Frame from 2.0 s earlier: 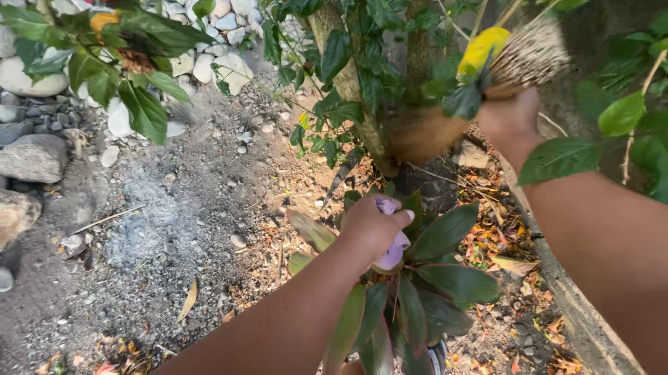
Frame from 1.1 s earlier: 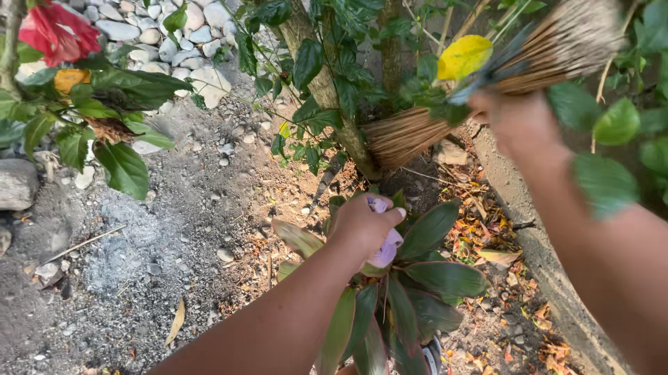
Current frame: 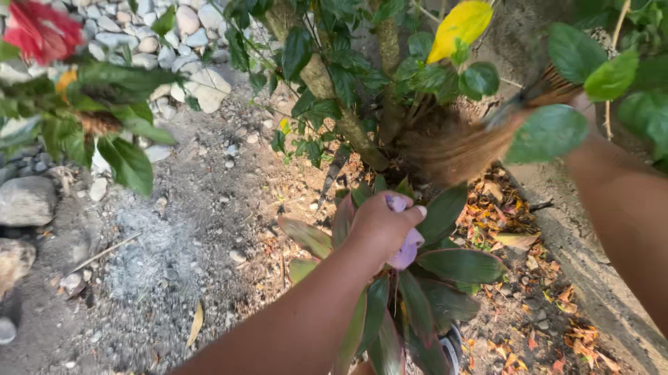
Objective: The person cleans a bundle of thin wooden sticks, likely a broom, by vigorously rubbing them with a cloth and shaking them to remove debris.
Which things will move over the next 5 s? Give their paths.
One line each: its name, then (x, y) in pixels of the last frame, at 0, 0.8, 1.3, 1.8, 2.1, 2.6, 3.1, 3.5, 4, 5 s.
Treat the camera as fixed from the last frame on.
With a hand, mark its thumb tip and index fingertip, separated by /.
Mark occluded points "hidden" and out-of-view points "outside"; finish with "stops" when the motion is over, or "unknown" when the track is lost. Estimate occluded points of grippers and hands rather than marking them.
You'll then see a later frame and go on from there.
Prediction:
stick broom: (501, 120) (588, 100) (632, 183) (555, 194) outside (610, 244) (589, 259) (527, 276) (532, 289) (539, 372)
purple cloth: (404, 240) (402, 242) (420, 269) (440, 306) (451, 320) (434, 370) outside (507, 314) outside outside
left hand: (418, 214)/(404, 210) (415, 210)/(409, 213) (437, 235)/(427, 235) (459, 273)/(449, 273) (471, 285)/(463, 284) (454, 328)/(443, 327) (530, 351)/(486, 297) outside/(544, 263) outside/(554, 275) outside
right hand: (523, 62)/(523, 68) (567, 63)/(567, 56) (612, 125)/(618, 110) (564, 192)/(583, 179) outside (607, 249)/(602, 216) (550, 292)/(561, 266) (514, 294)/(497, 279) (536, 291)/(504, 243) (550, 346)/(519, 316)

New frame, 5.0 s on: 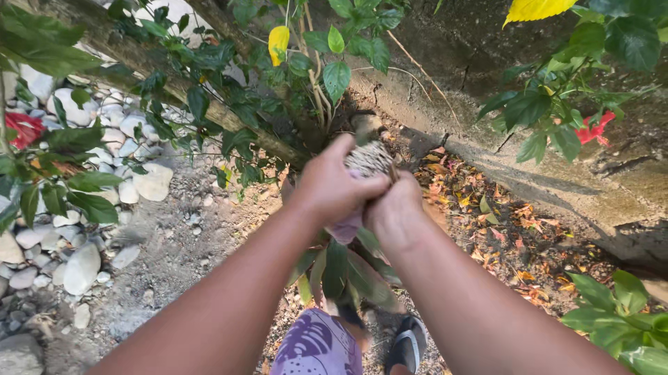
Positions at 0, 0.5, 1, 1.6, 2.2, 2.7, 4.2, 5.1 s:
stick broom: (371, 161) (353, 155) (274, 102) (270, 118) (289, 121) (378, 130) (376, 143) (353, 108)
purple cloth: (347, 223) (281, 174) (228, 133) (230, 148) (243, 157) (275, 146) (301, 138) (293, 137)
left hand: (389, 184)/(366, 159) (357, 159)/(331, 138) (246, 107)/(227, 82) (242, 124)/(237, 105) (262, 135)/(252, 111) (294, 114)/(297, 117) (319, 99)/(327, 113) (325, 77)/(346, 113)
right hand: (391, 160)/(369, 153) (365, 142)/(348, 143) (291, 91)/(277, 91) (291, 112)/(285, 116) (296, 116)/(290, 125) (393, 115)/(383, 104) (401, 139)/(388, 117) (383, 99)/(369, 84)

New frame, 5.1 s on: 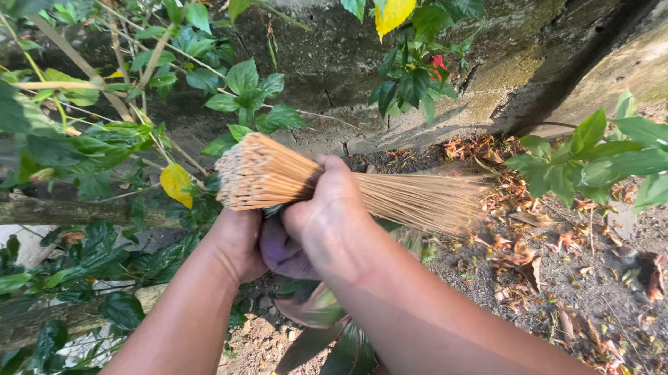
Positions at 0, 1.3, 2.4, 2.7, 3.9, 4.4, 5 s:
stick broom: (308, 180) (287, 228) (319, 250) (345, 263) (354, 244) (316, 259) (321, 267)
purple cloth: (284, 250) (284, 294) (305, 336) (356, 313) (317, 329) (264, 348) (261, 323)
left hand: (270, 175)/(310, 189) (265, 210)/(292, 228) (291, 245)/(323, 254) (335, 240)/(363, 261) (289, 265)/(313, 274) (227, 305)/(249, 304) (193, 305)/(236, 292)
right hand: (323, 153)/(298, 152) (295, 198)/(282, 205) (323, 218)/(307, 228) (346, 228)/(335, 232) (323, 224)/(316, 238) (301, 240)/(292, 250) (306, 245)/(297, 254)

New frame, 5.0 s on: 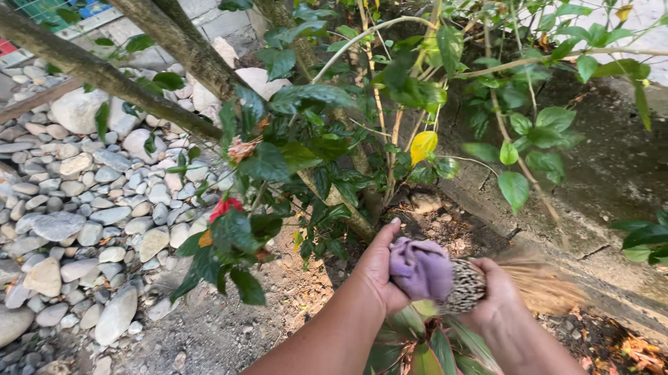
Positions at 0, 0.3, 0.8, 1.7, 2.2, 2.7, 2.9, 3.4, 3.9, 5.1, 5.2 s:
stick broom: (470, 285) (486, 273) (500, 283) outside outside outside outside outside outside outside outside
purple cloth: (420, 270) (437, 254) (434, 260) (565, 309) outside outside outside (639, 305) (607, 296) (647, 308) (632, 314)
left hand: (397, 219)/(424, 238) (419, 205)/(442, 227) (430, 248)/(442, 247) (574, 291)/(581, 290) outside outside outside (658, 298)/(662, 293) (628, 283)/(630, 276) outside (666, 297)/outside
right hand: (475, 262)/(463, 260) (471, 245)/(457, 248) (499, 260)/(489, 261) outside outside outside outside outside outside outside outside

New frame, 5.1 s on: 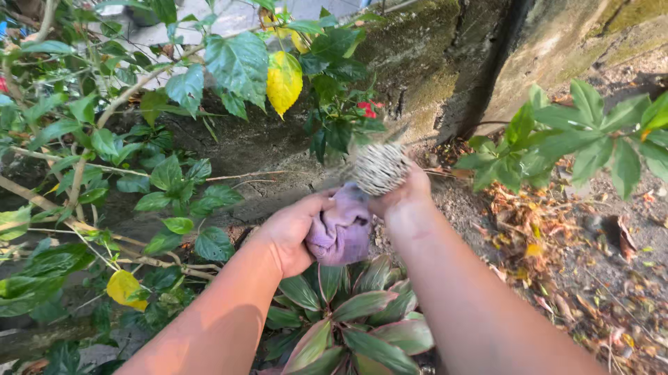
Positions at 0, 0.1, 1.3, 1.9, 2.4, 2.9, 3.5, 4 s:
stick broom: (380, 168) (426, 200) (348, 243) (309, 282) (303, 284) (261, 222) (159, 277) (230, 288)
purple cloth: (339, 228) (343, 237) (301, 281) (282, 315) (311, 336) (278, 301) (235, 326) (256, 352)
left hand: (331, 204)/(347, 194) (335, 212)/(352, 200) (290, 245)/(301, 252) (270, 279)/(286, 277) (272, 289)/(292, 284) (250, 273)/(263, 269) (154, 292)/(199, 286) (160, 290)/(216, 278)
right hand: (400, 157)/(379, 140) (448, 197)/(428, 182) (353, 216)/(335, 215) (299, 254)/(292, 269) (292, 254)/(288, 266) (272, 198)/(252, 208) (105, 308)/(82, 347) (168, 291)/(167, 319)

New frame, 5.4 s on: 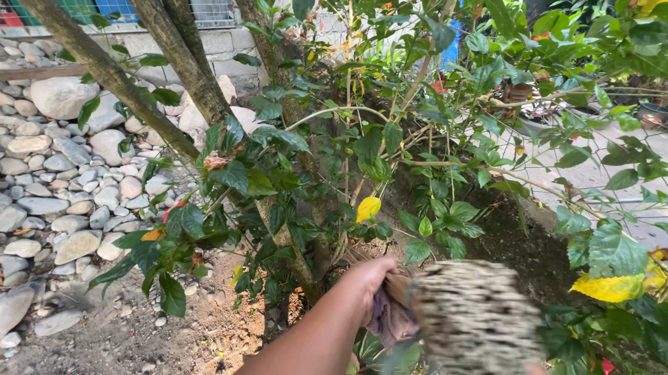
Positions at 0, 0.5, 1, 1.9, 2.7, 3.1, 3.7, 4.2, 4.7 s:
stick broom: (449, 307) (367, 298) (450, 304) (524, 369) outside outside outside outside outside
purple cloth: (390, 318) (392, 322) (394, 325) (445, 346) (425, 369) outside outside outside outside
left hand: (402, 268)/(412, 286) (368, 253)/(385, 270) (395, 276)/(412, 296) (461, 300)/(471, 325) (443, 339)/(443, 353) (493, 359)/(492, 374) (521, 372)/outside outside outside
right hand: (430, 283)/(415, 288) (432, 288)/(421, 288) (432, 267)/(418, 277) (551, 342)/(513, 358) outside outside outside outside outside

